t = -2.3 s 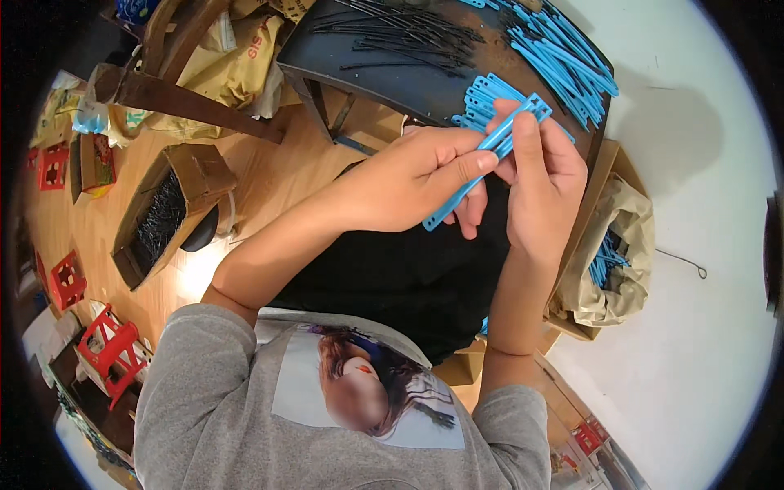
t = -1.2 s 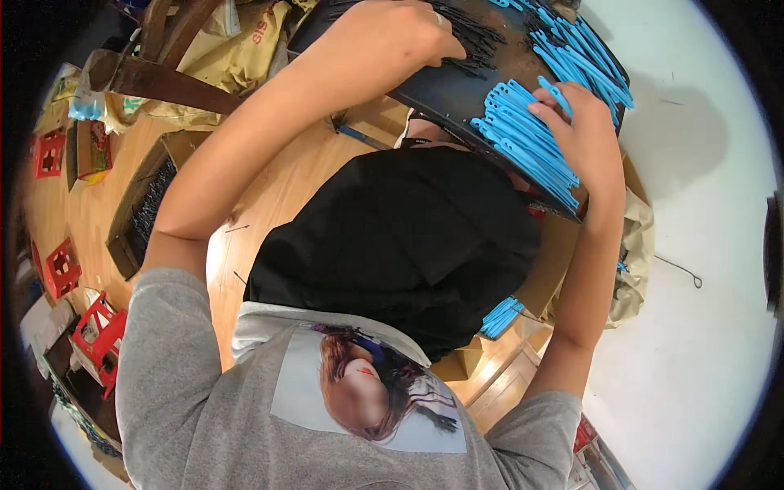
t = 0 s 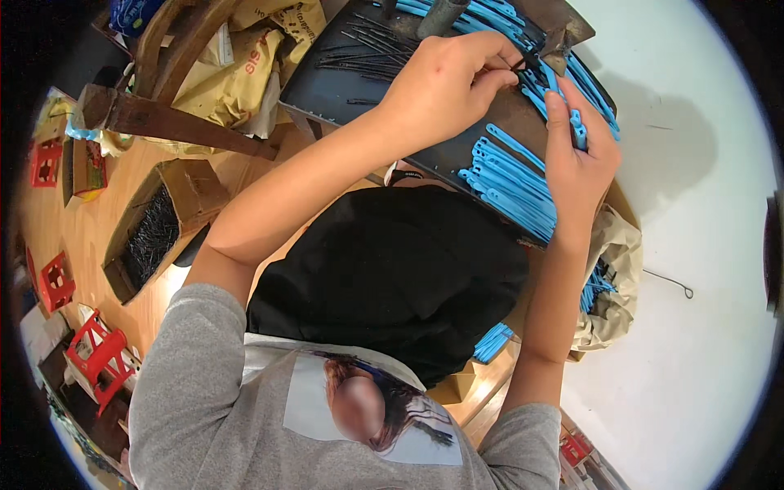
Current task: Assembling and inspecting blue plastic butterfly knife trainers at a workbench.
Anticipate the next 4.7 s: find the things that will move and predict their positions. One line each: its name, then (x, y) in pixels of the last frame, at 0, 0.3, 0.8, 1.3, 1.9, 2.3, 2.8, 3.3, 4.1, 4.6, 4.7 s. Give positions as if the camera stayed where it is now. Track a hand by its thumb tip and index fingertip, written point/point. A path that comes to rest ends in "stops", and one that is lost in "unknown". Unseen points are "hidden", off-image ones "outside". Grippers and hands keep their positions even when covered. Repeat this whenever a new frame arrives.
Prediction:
bunch of blue plastic handles: (577, 126) (585, 131) (579, 123) (582, 125) (562, 124) (580, 137) (560, 151) (573, 164) (625, 153) (560, 124) (569, 118)
thin black rod: (522, 64) (530, 65) (523, 59) (527, 55) (529, 93) (587, 87) hidden hidden hidden hidden hidden
thin black rod: hidden hidden hidden hidden hidden hidden hidden (537, 113) (510, 58) (513, 65) (515, 66)
blue plastic handle: (517, 147) (517, 147) (517, 147) (517, 147) (517, 147) (517, 147) (517, 147) (531, 129) (618, 108) (545, 85) (554, 81)
left hand: (515, 82)/(518, 72) (526, 86)/(525, 73) (527, 87)/(526, 72) (529, 88)/(526, 73) (531, 105)/(525, 94) (471, 109)/(477, 94) (408, 105)/(417, 92) (507, 103)/(513, 92) (512, 92)/(516, 77) stops
right hand: (559, 105)/(568, 85) (564, 106)/(573, 89) (559, 100)/(569, 77) (562, 108)/(571, 81) (538, 101)/(549, 90) (563, 122)/(563, 118) (557, 162)/(564, 145) (563, 162)/(571, 148) (616, 123)/(598, 105) (546, 119)/(557, 89) (549, 114)/(559, 86)

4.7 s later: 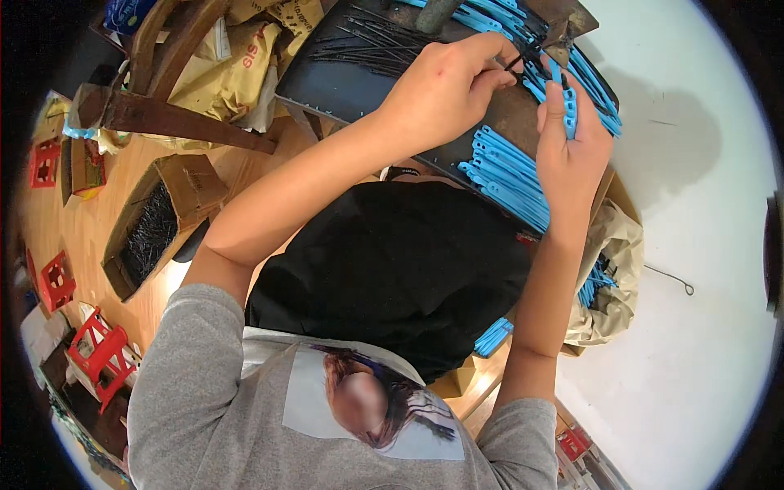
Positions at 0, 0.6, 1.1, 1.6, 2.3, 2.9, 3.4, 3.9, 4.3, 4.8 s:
bunch of blue plastic handles: (570, 113) (577, 102) (574, 118) (557, 114) (498, 100) (540, 136) (572, 145) (568, 135) (579, 133) (570, 137)
thin black rod: (516, 60) (529, 57) (535, 77) hidden hidden hidden hidden hidden hidden hidden
thin black rod: hidden hidden hidden hidden hidden hidden (485, 25) (519, 60) (528, 61) (524, 93)
blue plastic handle: (555, 76) (558, 72) (555, 96) hidden hidden hidden hidden hidden hidden hidden
left hand: (510, 81)/(513, 74) (525, 90)/(533, 78) (522, 108)/(524, 98) (404, 87)/(409, 78) (395, 65)/(406, 59) (427, 54)/(430, 46) (472, 28)/(470, 22) (519, 89)/(522, 71) (525, 93)/(529, 76) (528, 107)/(532, 89)
right hand: (550, 109)/(560, 80) (560, 89)/(567, 75) (557, 93)/(558, 86) (554, 110)/(567, 101) (499, 127)/(506, 115) (530, 146)/(539, 123) (558, 134)/(567, 122) (557, 128)/(564, 100) (564, 124)/(570, 91) (553, 123)/(559, 98)

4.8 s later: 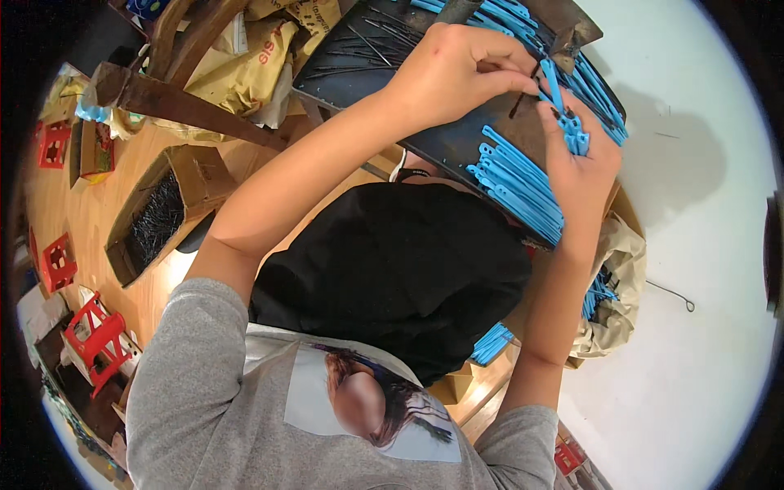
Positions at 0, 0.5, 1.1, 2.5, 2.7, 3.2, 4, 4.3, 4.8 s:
bunch of blue plastic handles: (573, 132) (618, 158) (527, 139) (566, 119) (573, 123) (557, 120) (634, 199) (624, 191) (565, 207)
thin black rod: (527, 88) (638, 128) hidden hidden hidden hidden hidden hidden hidden
thin black rod: hidden hidden hidden (511, 46) (514, 51) (496, 62) hidden hidden hidden
blue plastic handle: hidden hidden hidden (503, 141) (503, 141) (503, 141) (546, 152) (526, 115) (553, 175)
left hand: (531, 102)/(536, 85) (435, 87)/(446, 78) (430, 47)/(437, 40) (513, 77)/(511, 61) (515, 76)/(513, 60) (509, 79)/(507, 67) (516, 144)/(528, 130) (485, 127)/(498, 112) (500, 195)/(507, 186)
right hand: (555, 118)/(562, 94) (604, 123)/(597, 131) (524, 151)/(533, 133) (553, 107)/(558, 71) (555, 107)/(562, 76) (543, 100)/(550, 72) (649, 169)/(633, 174) (637, 157)/(623, 171) (586, 166)/(561, 161)

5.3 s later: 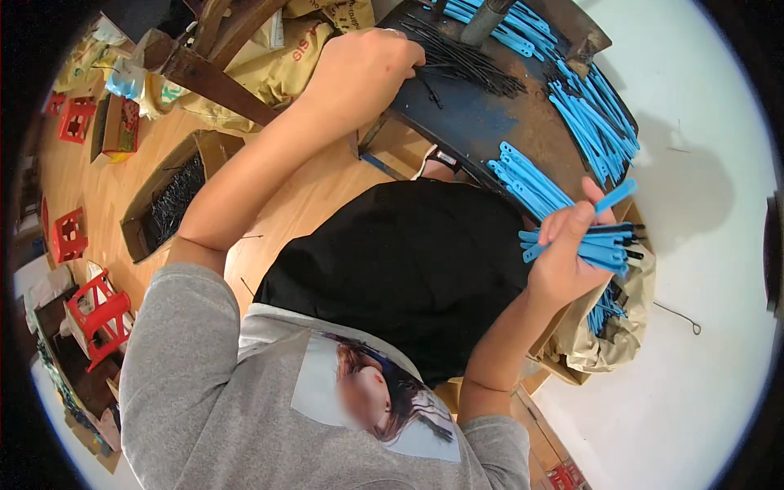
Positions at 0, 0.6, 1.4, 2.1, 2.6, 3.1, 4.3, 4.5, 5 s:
bunch of blue plastic handles: (592, 245) (559, 186) (632, 174) (640, 176) (678, 244) (632, 211) (609, 222) (636, 222) (672, 209)
thin black rod: hidden (499, 25) (595, 98) (590, 111) (689, 216) hidden hidden hidden hidden
thin black rod: hidden hidden hidden hidden hidden hidden (601, 134) (599, 129) (619, 131)
blue plastic handle: (609, 201) (551, 143) (628, 135) (625, 127) hidden hidden hidden hidden hidden
left hand: (417, 78)/(421, 65) (493, 50)/(495, 40) (586, 118)/(588, 106) (597, 128)/(600, 116) (505, 117)/(527, 114) (469, 50)/(482, 49) (591, 162)/(594, 145) (583, 151)/(587, 135) (612, 160)/(619, 144)
right hand: (597, 212)/(590, 197) (552, 174)/(572, 147) (619, 165)/(636, 132) (615, 149)/(635, 124) (662, 211)/(663, 206) (614, 207)/(628, 195) (594, 231)/(610, 209) (615, 218)/(632, 202) (644, 175)/(657, 175)

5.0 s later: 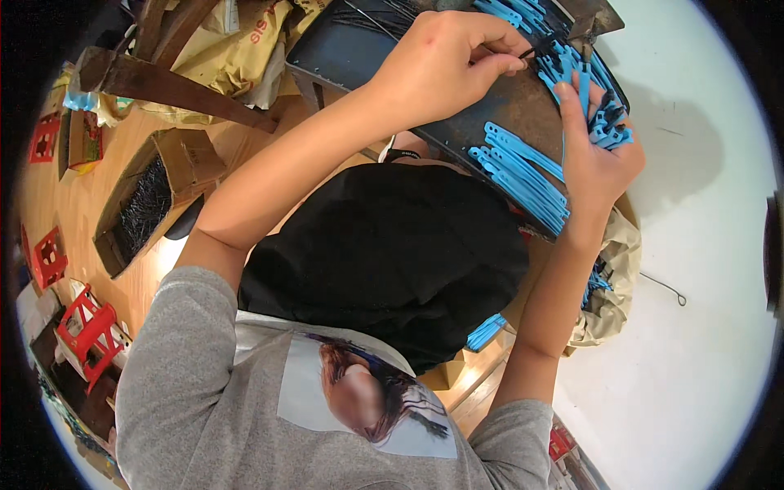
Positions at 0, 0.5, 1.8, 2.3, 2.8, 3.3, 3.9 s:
bunch of blue plastic handles: (608, 125) (611, 122) (593, 112) (595, 110) (611, 143) (570, 73) (532, 57)
thin black rod: (529, 51) (548, 56) (537, 50) (541, 48) (625, 116) hidden hidden
left hand: (525, 80)/(531, 65) (533, 44)/(533, 34) (532, 73)/(538, 59) (533, 66)/(533, 56) (498, 99)/(502, 89) (451, 46)/(449, 38) (439, 35)/(437, 26)
right hand: (568, 92)/(587, 95) (575, 87)/(594, 88) (561, 82)/(583, 82) (564, 84)/(579, 82) (591, 97)/(596, 105) (540, 54)/(553, 63) (495, 69)/(530, 49)

